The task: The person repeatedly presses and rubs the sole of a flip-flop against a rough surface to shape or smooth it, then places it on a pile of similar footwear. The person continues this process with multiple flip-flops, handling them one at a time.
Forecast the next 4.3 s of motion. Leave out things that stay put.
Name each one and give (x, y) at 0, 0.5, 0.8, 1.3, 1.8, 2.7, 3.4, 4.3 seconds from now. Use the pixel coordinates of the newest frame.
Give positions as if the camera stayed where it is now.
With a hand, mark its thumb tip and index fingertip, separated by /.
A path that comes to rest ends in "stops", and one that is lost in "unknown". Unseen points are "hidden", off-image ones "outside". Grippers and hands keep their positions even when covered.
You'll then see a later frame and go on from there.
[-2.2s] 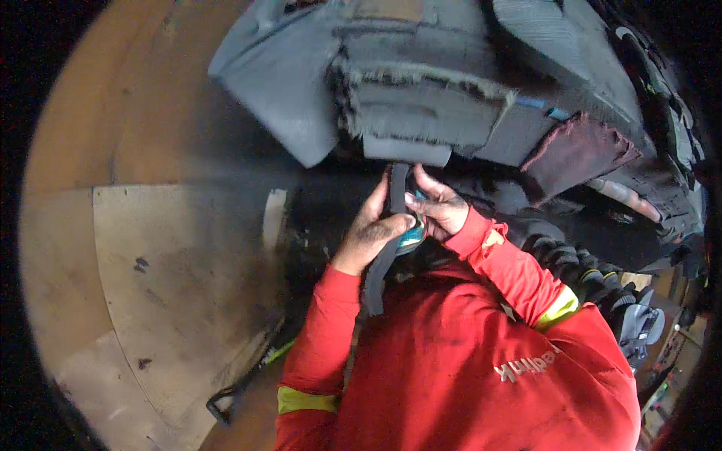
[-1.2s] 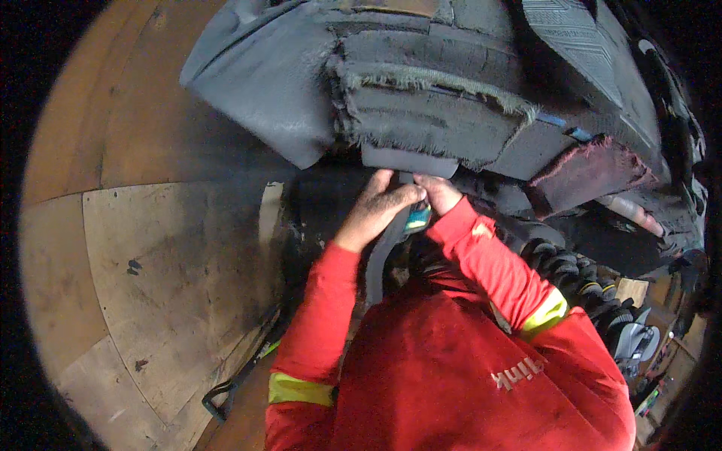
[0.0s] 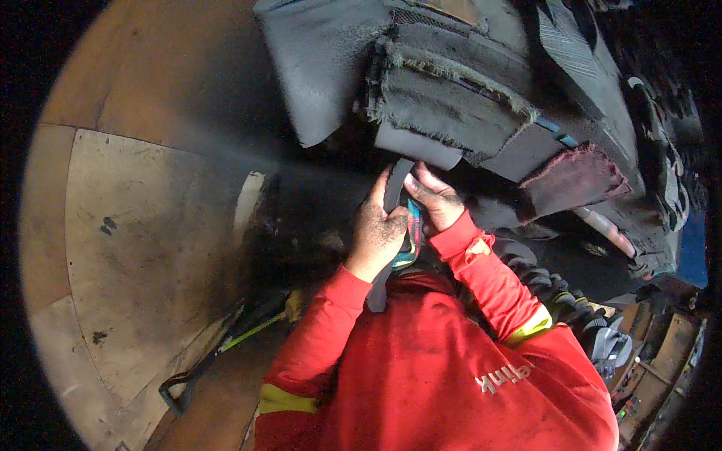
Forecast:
black flip-flop with teal and red strap: (398, 225) (376, 229) (375, 227) (394, 227) (375, 232) (397, 236) (380, 210) (392, 189)
left hand: (401, 210)/(393, 165) (386, 231)/(370, 187) (383, 205)/(373, 171) (395, 198)/(392, 164) (388, 222)/(380, 168) (412, 225)/(402, 171) (396, 219)/(383, 187) (409, 186)/(392, 184)
right hand: (410, 178)/(403, 168) (380, 218)/(399, 169) (382, 193)/(379, 166) (401, 182)/(393, 167) (392, 194)/(386, 167) (416, 178)/(408, 166) (366, 252)/(392, 191) (377, 234)/(387, 194)

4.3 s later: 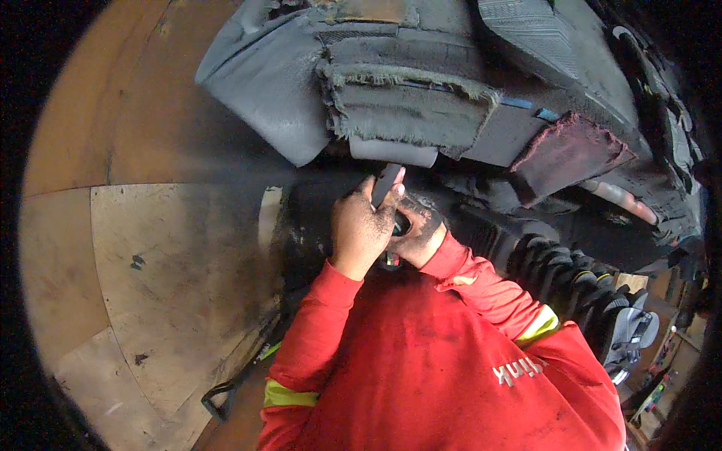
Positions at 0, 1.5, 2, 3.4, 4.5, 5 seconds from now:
black flip-flop with teal and red strap: (387, 192) (384, 189) (389, 191) (392, 194) (417, 196) (390, 183)
left hand: (401, 186)/(387, 186) (389, 200)/(379, 187) (401, 195)/(383, 175) (404, 200)/(393, 176) (402, 197)/(397, 177) (401, 187)/(383, 175)
right hand: (380, 236)/(382, 197) (374, 234)/(383, 192) (382, 235)/(395, 186) (397, 238)/(399, 187) (407, 227)/(408, 187) (374, 241)/(391, 187)

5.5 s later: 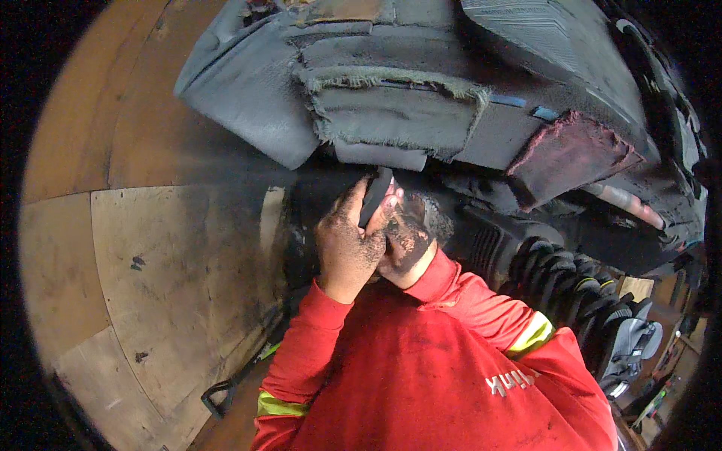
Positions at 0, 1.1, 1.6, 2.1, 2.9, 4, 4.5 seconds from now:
black flip-flop with teal and red strap: (377, 197) (361, 211) (310, 270) (335, 238) (372, 233) (406, 202) (357, 210)
left hand: (388, 202)/(369, 177) (312, 243)/(310, 221) (243, 321)/(242, 295) (314, 283)/(282, 260) (349, 278)/(333, 248) (365, 186)/(359, 182) (290, 224)/(284, 208)
right hand: (372, 244)/(380, 196) (346, 255)/(303, 226) (352, 306)/(357, 275) (388, 213)/(393, 185) (397, 258)/(379, 203) (402, 238)/(396, 198) (366, 242)/(332, 212)

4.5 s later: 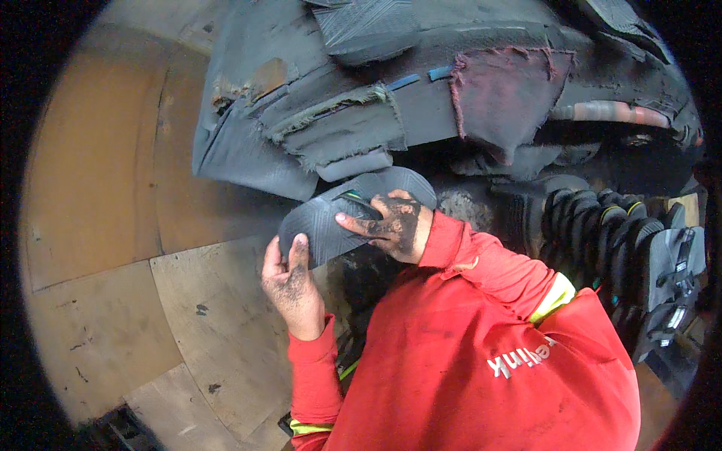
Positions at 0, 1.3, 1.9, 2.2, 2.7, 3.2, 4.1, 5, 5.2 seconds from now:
black flip-flop with teal and red strap: (354, 214) (337, 183) (377, 242) (377, 219) (358, 208) (365, 205) (351, 251) (351, 252) (357, 241)
left hand: (302, 238)/(297, 229) (371, 286)/(356, 247) (344, 285)/(315, 254) (341, 257)/(325, 229) (347, 227)/(327, 208) (359, 215)/(343, 197) (328, 301)/(310, 284) (330, 307)/(311, 285) (336, 291)/(318, 270)
right hand: (377, 241)/(334, 222) (414, 198)/(415, 141) (450, 185)/(423, 185) (447, 171)/(421, 173) (409, 176)/(380, 182) (406, 175)/(373, 183) (407, 186)/(384, 187) (406, 188)/(382, 191) (409, 177)/(382, 187)

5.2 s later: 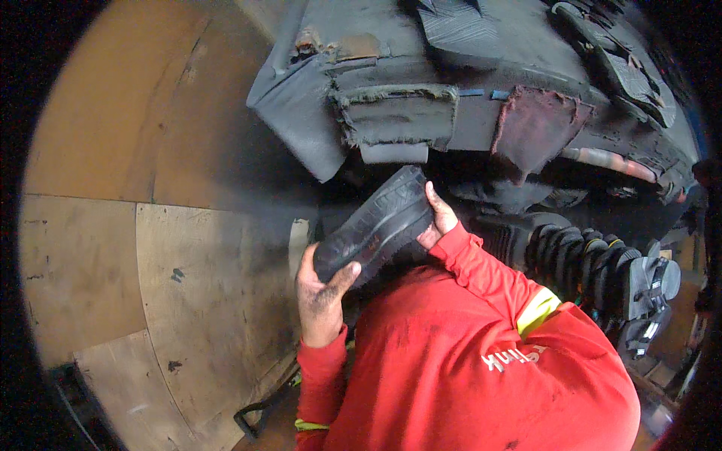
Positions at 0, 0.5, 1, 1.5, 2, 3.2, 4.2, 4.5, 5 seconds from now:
black flip-flop with teal and red strap: (375, 228) (395, 230) (399, 225) (412, 228) (404, 222) (415, 219) (399, 198) (395, 199) (392, 199)
left hand: (355, 269)/(335, 247) (366, 260)/(350, 244) (394, 201)/(387, 197) (413, 182)/(408, 186) (409, 184)/(401, 187) (405, 179)/(412, 179) (411, 192)/(404, 188) (407, 193)/(402, 183) (405, 199)/(395, 186)
right hand: (429, 181)/(400, 186) (412, 200)/(404, 188) (414, 189)/(404, 190) (434, 199)/(416, 201) (425, 190)/(402, 192) (420, 209)/(428, 200) (393, 248)/(406, 187) (398, 249)/(401, 187) (398, 247)/(394, 192)

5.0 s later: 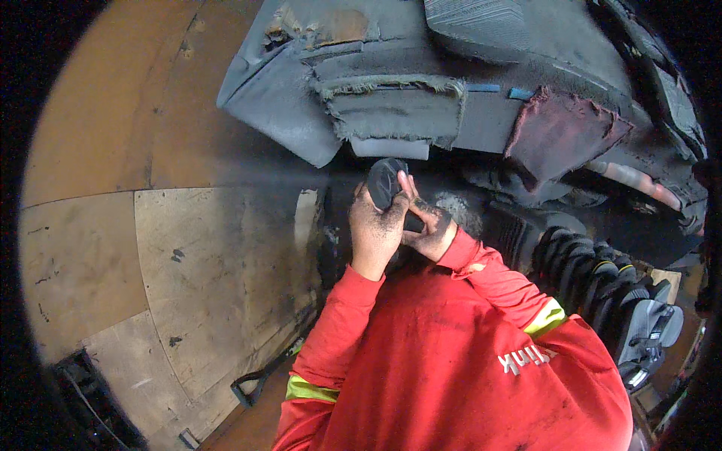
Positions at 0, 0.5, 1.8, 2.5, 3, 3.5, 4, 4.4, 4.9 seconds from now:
black flip-flop with teal and red strap: (390, 192) (388, 193) (413, 194) (394, 194) (400, 195) (376, 210) (367, 216) (352, 235) (352, 230)
left hand: (404, 194)/(395, 179) (403, 199)/(391, 183) (394, 211)/(380, 187) (375, 220)/(359, 196) (378, 229)/(355, 199) (367, 255)/(343, 220) (368, 263)/(338, 228) (332, 297)/(303, 262) (339, 285)/(312, 245)
right hand: (395, 240)/(393, 185) (394, 236)/(394, 181) (466, 199)/(461, 204) (457, 178)/(435, 172) (460, 178)/(435, 170) (440, 177)/(413, 173) (433, 180)/(406, 175) (419, 188)/(390, 184) (424, 182)/(394, 180)

